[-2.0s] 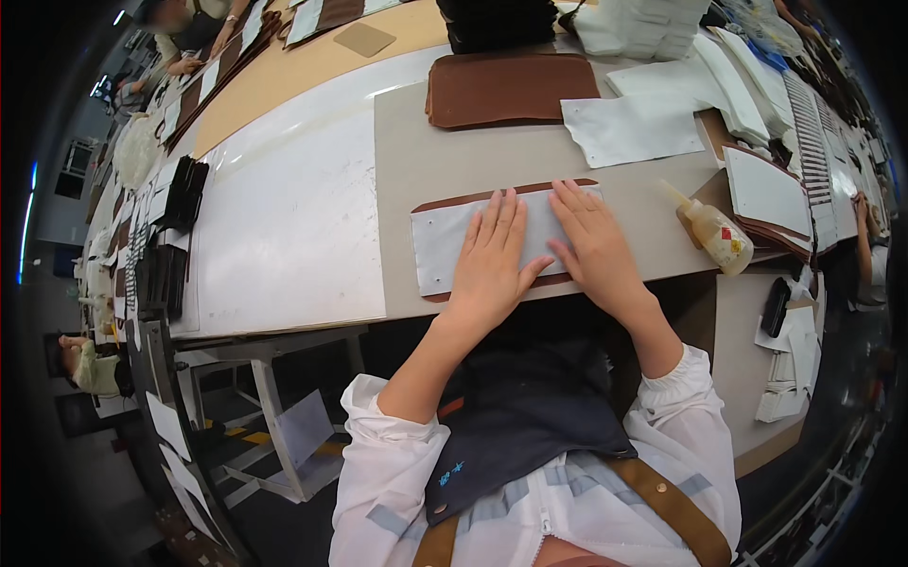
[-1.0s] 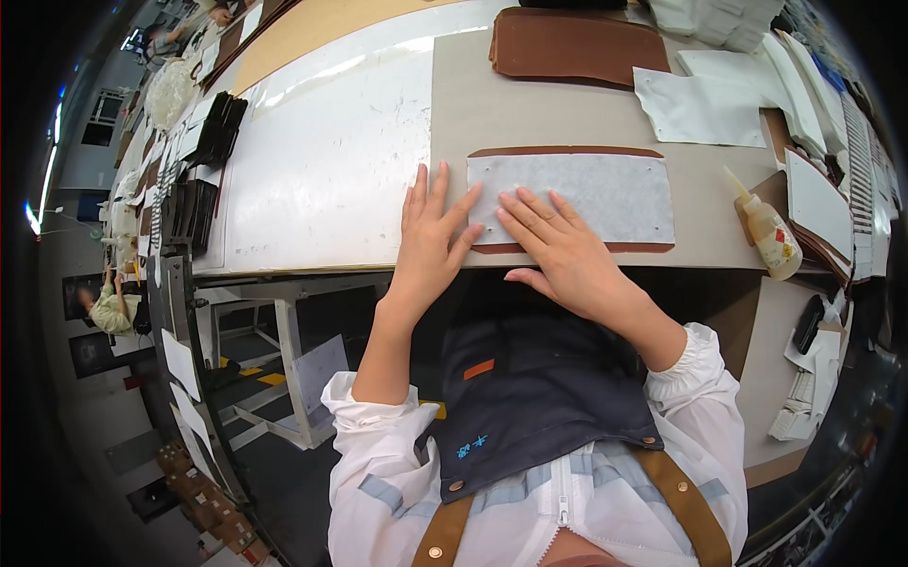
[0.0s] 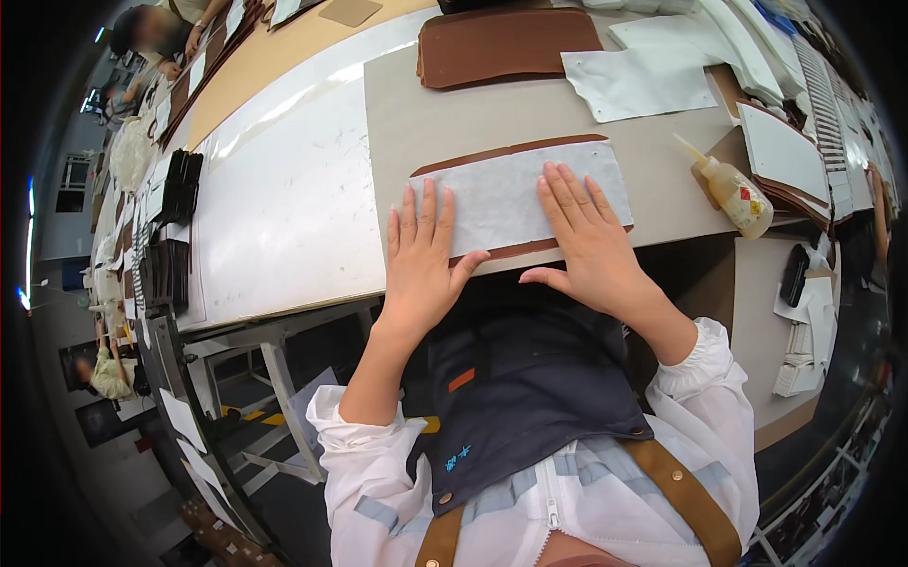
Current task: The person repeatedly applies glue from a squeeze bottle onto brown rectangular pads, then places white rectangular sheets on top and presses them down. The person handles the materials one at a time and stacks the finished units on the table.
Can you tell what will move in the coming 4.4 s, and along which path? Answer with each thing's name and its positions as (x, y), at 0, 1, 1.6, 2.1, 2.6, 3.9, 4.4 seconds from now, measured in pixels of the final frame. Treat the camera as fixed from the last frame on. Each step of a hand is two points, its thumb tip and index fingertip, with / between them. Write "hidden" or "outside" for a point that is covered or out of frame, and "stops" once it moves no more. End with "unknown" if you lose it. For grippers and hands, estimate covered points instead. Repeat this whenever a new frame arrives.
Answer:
stiff white card: (182, 417) (182, 417) (233, 262) (528, 209) (521, 199) stops
left hand: (477, 248)/(445, 191) (216, 344)/(172, 369) (228, 292)/(217, 284) (427, 226)/(439, 209) (422, 219)/(378, 178) (430, 218)/(433, 195) (430, 218)/(434, 198)

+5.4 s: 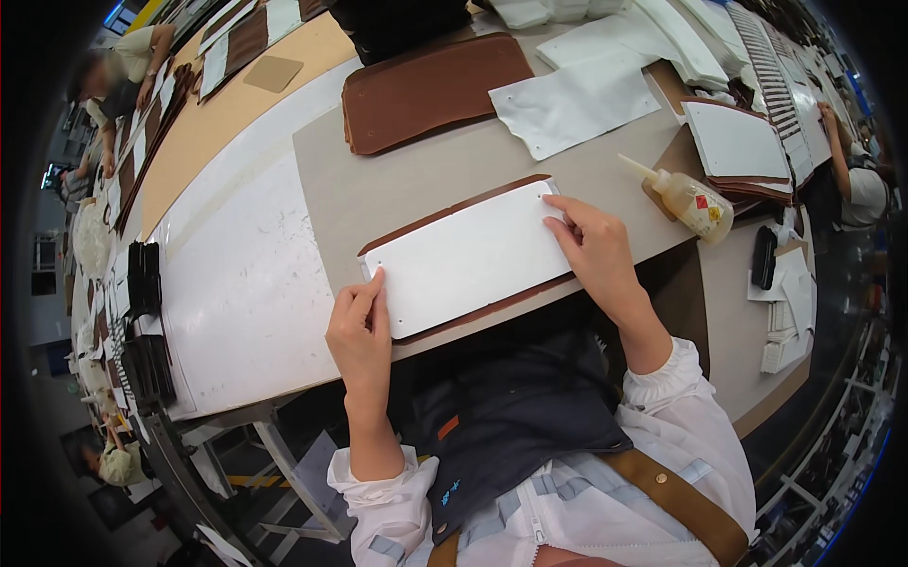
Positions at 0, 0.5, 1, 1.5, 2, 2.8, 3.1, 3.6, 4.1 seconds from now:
brown rectangular pad: (467, 259) (467, 259) (467, 259) (467, 259) (467, 259) (481, 270) (549, 280) (737, 153) (741, 154)
stiff white card: (467, 259) (468, 260) (471, 258) (468, 256) (472, 247) (477, 260) (532, 252) (738, 145) (742, 146)
left hand: (379, 293)/(380, 271) (381, 294)/(382, 272) (381, 300)/(381, 270) (400, 303)/(384, 271) (458, 273)/(448, 223) (321, 305)/(312, 268) (305, 314)/(316, 282) (326, 313)/(340, 287) (376, 289)/(374, 293)
right hand: (555, 221)/(552, 201) (550, 222)/(548, 199) (556, 221)/(550, 200) (563, 218)/(553, 193) (468, 278)/(460, 220) (487, 326)/(474, 265) (655, 249)/(637, 220) (775, 200)/(761, 168) (461, 126)/(455, 103)

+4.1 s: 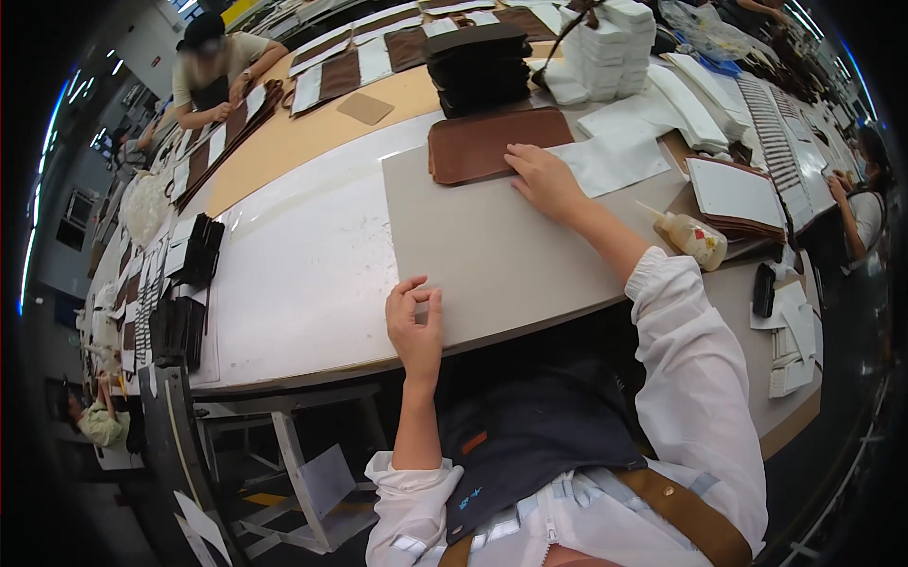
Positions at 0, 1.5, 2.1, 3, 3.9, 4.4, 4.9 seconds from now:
brown rectangular pad: (498, 143) (524, 273) stops
glue squeeze bottle: (692, 238) (691, 239) (718, 226) (661, 239) (659, 240) (629, 245) (575, 254)
left hand: (435, 293)/(432, 298) (462, 317)/(490, 300) (469, 330)/(482, 298) (450, 331)/(445, 314) (385, 295)/(388, 286) stops
right hand: (515, 178)/(512, 159) (703, 246)/(723, 235) (738, 236)/(736, 223) (669, 232)/(688, 222) (668, 234)/(687, 225) (630, 244)/(660, 226) (569, 259)/(604, 227)

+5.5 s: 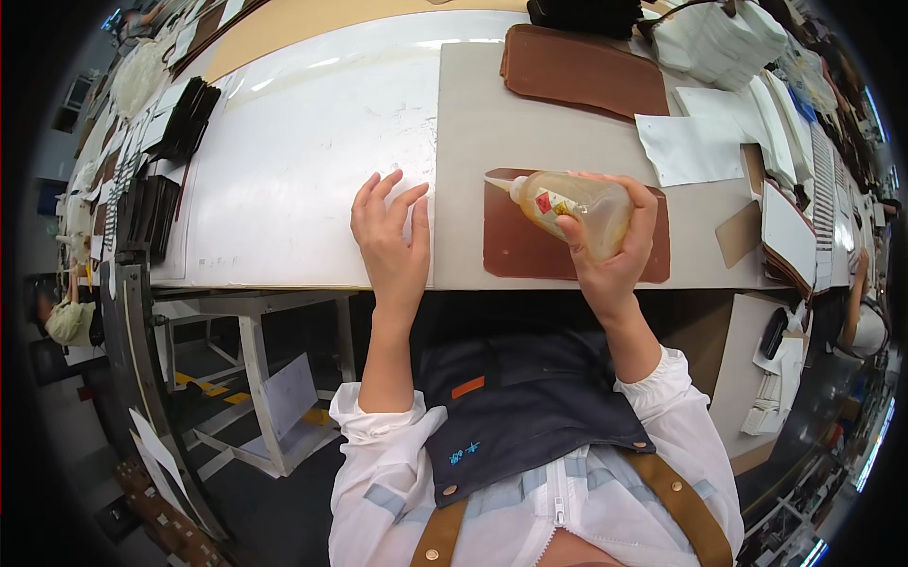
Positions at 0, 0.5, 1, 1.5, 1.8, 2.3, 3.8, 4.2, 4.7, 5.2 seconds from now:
glue squeeze bottle: (570, 207) (585, 148) (582, 196) (749, 179) (738, 188) (735, 192) (704, 330) (680, 336) (614, 328) (646, 287)
right hand: (556, 216)/(611, 175) (593, 147)/(605, 110) (588, 202)/(595, 153) (786, 186)/(751, 155) (768, 192)/(759, 171) (760, 192)/(752, 170) (712, 341)/(741, 336) (678, 350)/(722, 336) (600, 348)/(662, 326) (686, 332)/(687, 270)

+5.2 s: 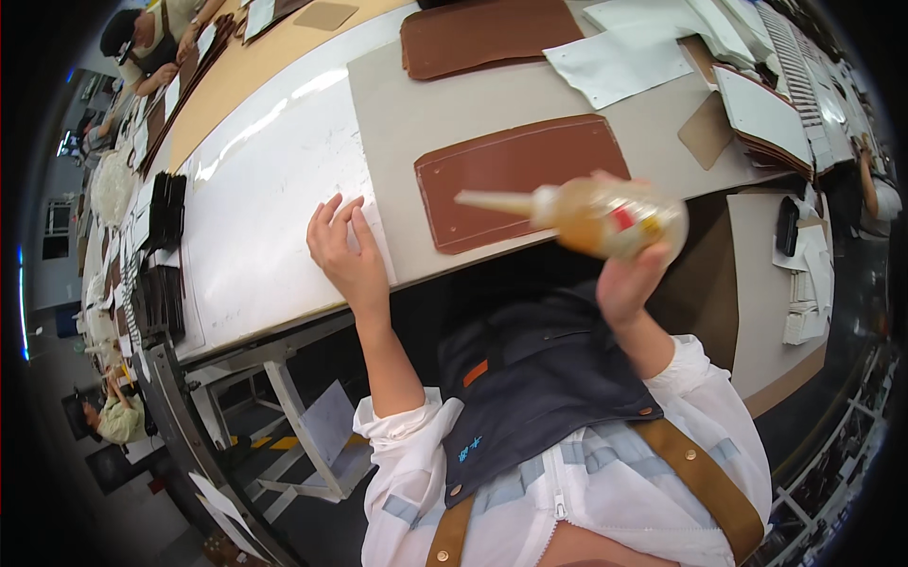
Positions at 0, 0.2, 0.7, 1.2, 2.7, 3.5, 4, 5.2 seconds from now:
glue squeeze bottle: (610, 217) (729, 160) (718, 162) stops
thin white sheet: (619, 62) (619, 62) (623, 62) (627, 52) (563, 20) (533, 162) (530, 184) (524, 186)
left hand: (355, 215)/(358, 205) (358, 213)/(362, 204) (350, 205)/(359, 192) (560, 102)/(574, 80) outside (427, 174)/(424, 160) (439, 218)/(432, 190) (444, 218)/(428, 193)
right hand: (663, 251)/(650, 185) (758, 186)/(741, 162) (587, 90)/(591, 83) (578, 76)/(587, 78) (603, 21)/outside (627, 131)/(611, 136) (614, 145)/(615, 152) (611, 146)/(620, 139)

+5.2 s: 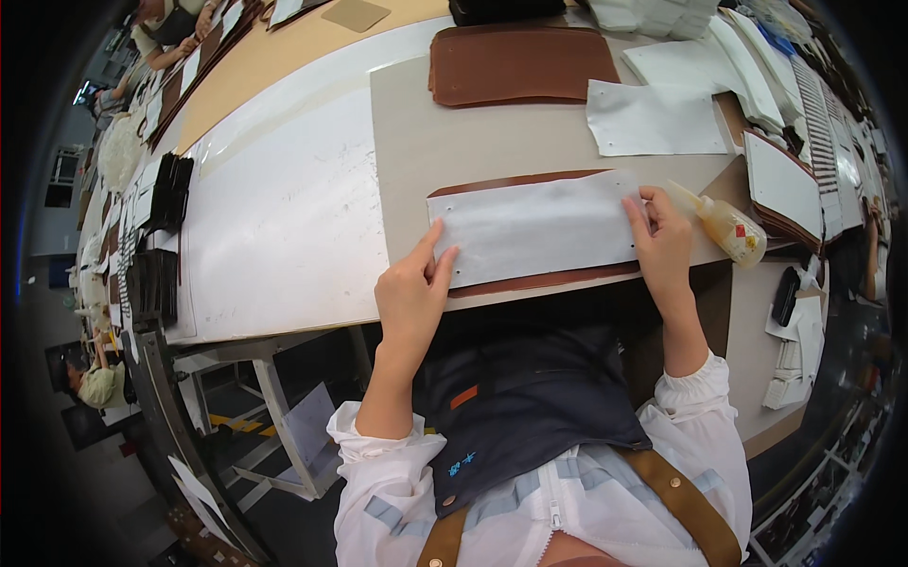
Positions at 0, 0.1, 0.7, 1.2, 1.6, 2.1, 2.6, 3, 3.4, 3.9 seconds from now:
left hand: (451, 253)/(438, 224) (450, 253)/(437, 224) (443, 254)/(432, 224) (442, 256)/(430, 225) (508, 240)/(508, 206) (543, 251)/(537, 204) (539, 236)/(531, 198) (596, 249)/(599, 211) (615, 280)/(609, 215) (627, 282)/(616, 212)
right hand: (628, 202)/(638, 196) (626, 204)/(638, 190) (623, 210)/(626, 200) (623, 212)/(627, 200) (598, 223)/(596, 198) (579, 230)/(567, 203) (607, 218)/(592, 191) (639, 218)/(627, 189) (657, 236)/(649, 212) (658, 258)/(649, 235)

